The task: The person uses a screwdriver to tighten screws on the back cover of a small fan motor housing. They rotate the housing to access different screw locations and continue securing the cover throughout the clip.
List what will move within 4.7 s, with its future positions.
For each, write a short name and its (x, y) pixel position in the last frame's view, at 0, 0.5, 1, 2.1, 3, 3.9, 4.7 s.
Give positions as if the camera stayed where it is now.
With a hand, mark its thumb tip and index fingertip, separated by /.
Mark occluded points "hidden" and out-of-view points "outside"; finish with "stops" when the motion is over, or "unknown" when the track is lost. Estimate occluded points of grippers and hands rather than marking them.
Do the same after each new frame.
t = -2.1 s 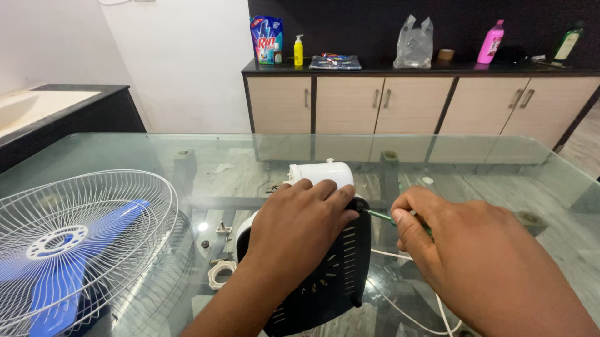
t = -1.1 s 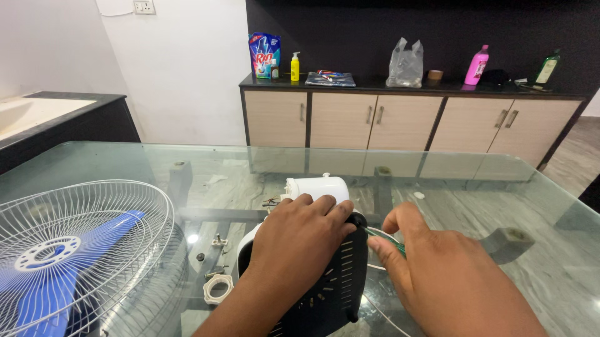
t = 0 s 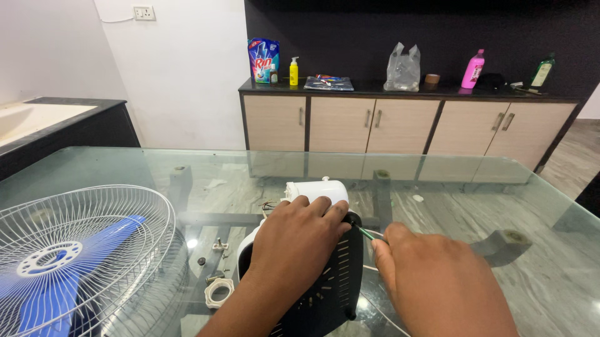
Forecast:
green screwdriver: (373, 238) (380, 241) (388, 237) (379, 242) (378, 243) (378, 243) (365, 233)
right hand: (379, 243)/(405, 260) (376, 252)/(395, 245) (380, 233)/(402, 243) (366, 249)/(390, 243) (379, 257)/(398, 239) (367, 246)/(390, 239) (373, 230)/(387, 238)

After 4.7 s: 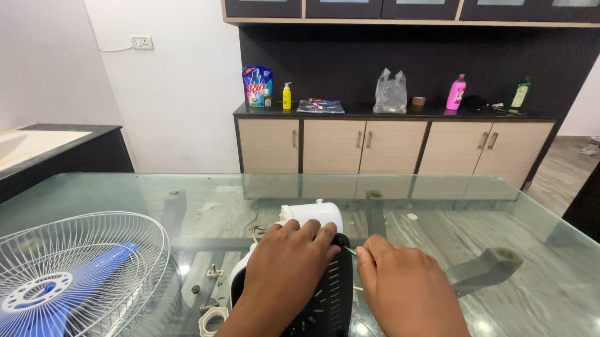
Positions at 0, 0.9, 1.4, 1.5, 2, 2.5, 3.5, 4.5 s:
green screwdriver: (354, 253) (357, 256) (371, 263) (371, 263) (355, 254) (369, 264) stops
right hand: (362, 250)/(376, 257) (364, 263)/(381, 267) (366, 268)/(379, 263) (365, 262)/(378, 262) (362, 258)/(373, 266) (361, 264)/(372, 264) (353, 266)/(368, 257) (355, 267)/(366, 257)

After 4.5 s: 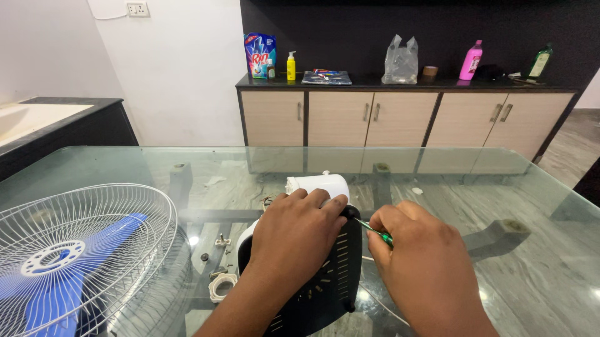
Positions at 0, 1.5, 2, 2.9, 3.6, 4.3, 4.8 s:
green screwdriver: (381, 235) (362, 224) (380, 232) (377, 234) (381, 234) (385, 233) (362, 224)

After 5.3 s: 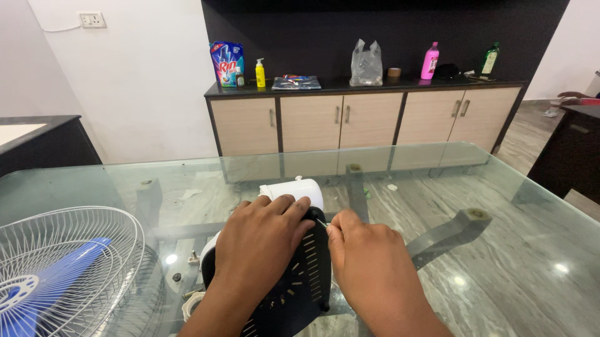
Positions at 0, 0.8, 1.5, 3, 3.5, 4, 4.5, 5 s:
white fan body with black vented cover: (283, 267) (282, 271) (283, 272) (279, 274) (280, 274) (277, 274) (270, 273) (267, 249)
green screwdriver: (324, 225) (325, 228) (339, 239) (324, 232) (324, 232) (336, 235) (359, 233) (360, 235)
left hand: (309, 224)/(302, 201) (309, 226)/(303, 203) (313, 227)/(304, 207) (307, 226)/(300, 208) (312, 228)/(303, 209) (311, 229)/(302, 211) (305, 231)/(297, 211) (287, 207)/(280, 185)
right hand: (329, 227)/(335, 228) (328, 236)/(334, 231) (333, 242)/(346, 235) (327, 247)/(332, 238) (326, 238)/(334, 233) (330, 235)/(335, 239) (342, 233)/(345, 208) (340, 227)/(334, 211)

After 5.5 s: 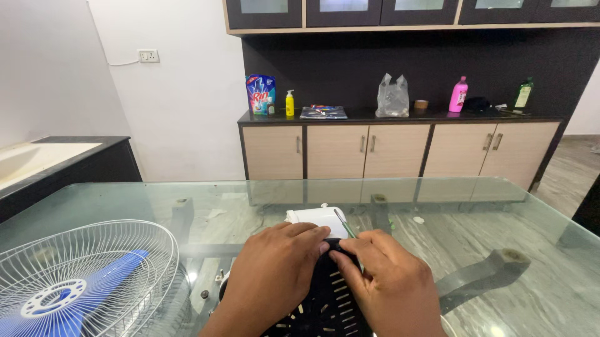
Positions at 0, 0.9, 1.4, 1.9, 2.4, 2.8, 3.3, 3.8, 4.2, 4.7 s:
white fan body with black vented cover: (305, 292) (310, 291) (308, 293) (304, 298) (303, 300) (304, 301) (304, 302) (314, 305) stops
green screwdriver: (350, 233) (362, 264) (366, 270) (348, 263) (349, 261) (351, 262) (349, 262) (351, 264) (367, 273) (362, 268)
left hand: (320, 247)/(325, 235) (315, 237)/(316, 229) (318, 240)/(318, 230) (319, 247)/(322, 235) (320, 248)/(321, 235) (323, 249)/(322, 236) (324, 250)/(323, 238) (321, 255)/(326, 235) (310, 276)/(329, 235) (311, 281)/(331, 239)
right hand: (337, 256)/(344, 242) (353, 268)/(355, 253) (360, 273)/(362, 259) (353, 277)/(365, 278) (349, 268)/(361, 268) (353, 268)/(363, 270) (355, 268)/(363, 272) (356, 264)/(360, 272) (365, 281)/(375, 278) (362, 276)/(365, 266)

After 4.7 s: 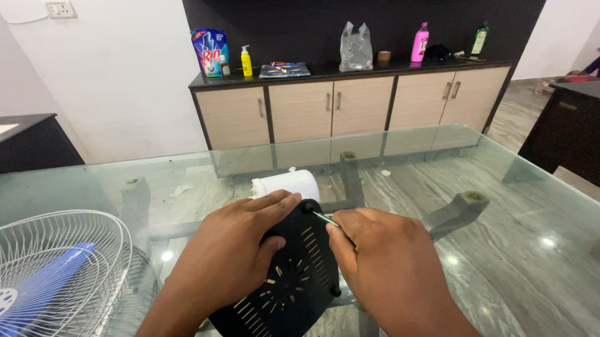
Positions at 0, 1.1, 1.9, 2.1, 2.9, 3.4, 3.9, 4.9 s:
green screwdriver: (331, 222) (326, 219) (335, 226) (324, 219) (328, 223) (337, 230) (341, 237) (310, 254)
left hand: (278, 243)/(296, 195) (279, 237)/(296, 194) (277, 237)/(293, 194) (277, 237)/(295, 194) (277, 238)/(294, 196) (279, 236)/(294, 196) (283, 239)/(297, 199) (242, 214)/(238, 190)
right hand: (332, 230)/(335, 220) (329, 228)/(333, 222) (326, 228)/(336, 225) (325, 226)/(334, 225) (325, 230)/(334, 230) (323, 227)/(332, 226) (327, 237)/(341, 233) (309, 256)/(326, 255)

